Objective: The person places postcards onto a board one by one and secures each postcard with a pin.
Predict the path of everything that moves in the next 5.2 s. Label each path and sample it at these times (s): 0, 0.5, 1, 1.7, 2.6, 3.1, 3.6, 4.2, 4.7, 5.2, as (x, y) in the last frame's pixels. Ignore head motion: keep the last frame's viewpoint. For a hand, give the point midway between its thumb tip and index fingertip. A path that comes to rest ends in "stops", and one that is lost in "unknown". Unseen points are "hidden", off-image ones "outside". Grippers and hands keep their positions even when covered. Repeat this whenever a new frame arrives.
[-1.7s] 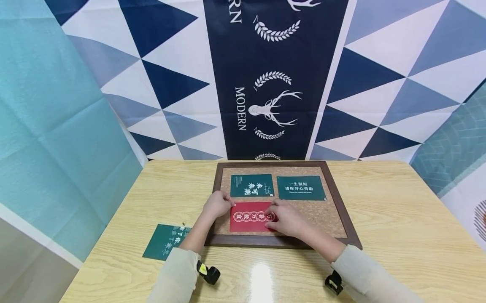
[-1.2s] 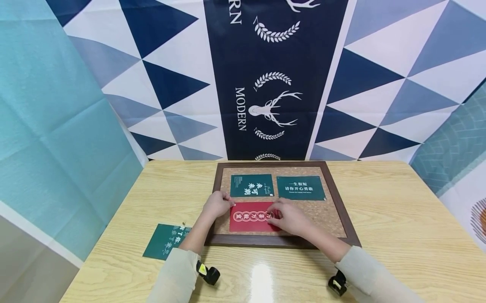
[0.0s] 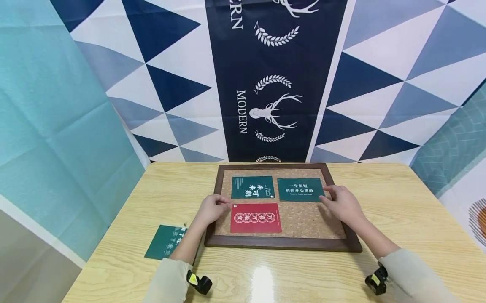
left hand: (238, 205) (227, 205) (216, 206) (199, 212) (184, 222) (180, 223) (177, 226) (170, 229) stops
right hand: (331, 193) (340, 197) (344, 199) stops

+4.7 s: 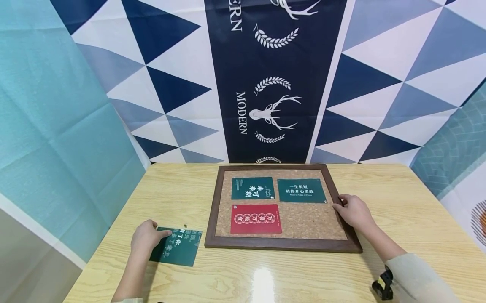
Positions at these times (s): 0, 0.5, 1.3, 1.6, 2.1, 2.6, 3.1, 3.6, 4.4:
green postcard with faded white characters: (173, 246) (173, 246) (172, 246) (171, 246) (172, 244) (180, 237) (189, 232) (196, 226) (207, 218)
left hand: (170, 231) (169, 229) (168, 228) (168, 225) (169, 222) (175, 214) (184, 210) (188, 206) (198, 201)

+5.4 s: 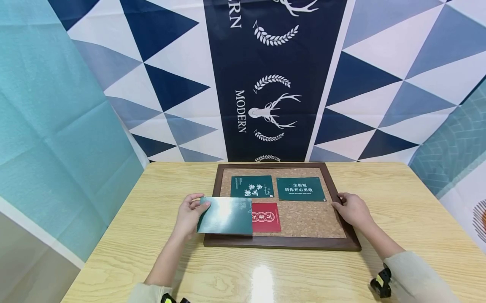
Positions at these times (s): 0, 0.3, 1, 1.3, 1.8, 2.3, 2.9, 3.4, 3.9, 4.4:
green postcard with faded white characters: (226, 215) (231, 216) (244, 213) (246, 213) (255, 213) (259, 213) (270, 213) (276, 213) (282, 213) (289, 214)
left hand: (215, 199) (220, 199) (230, 198) (234, 198) (242, 198) (246, 199) (256, 198) (263, 197) (268, 198) (276, 198)

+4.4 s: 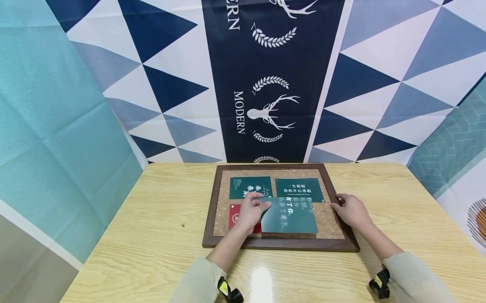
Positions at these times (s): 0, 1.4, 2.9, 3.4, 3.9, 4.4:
green postcard with faded white characters: (288, 215) (299, 218) (304, 220) stops
left hand: (275, 199) (286, 202) (291, 205) stops

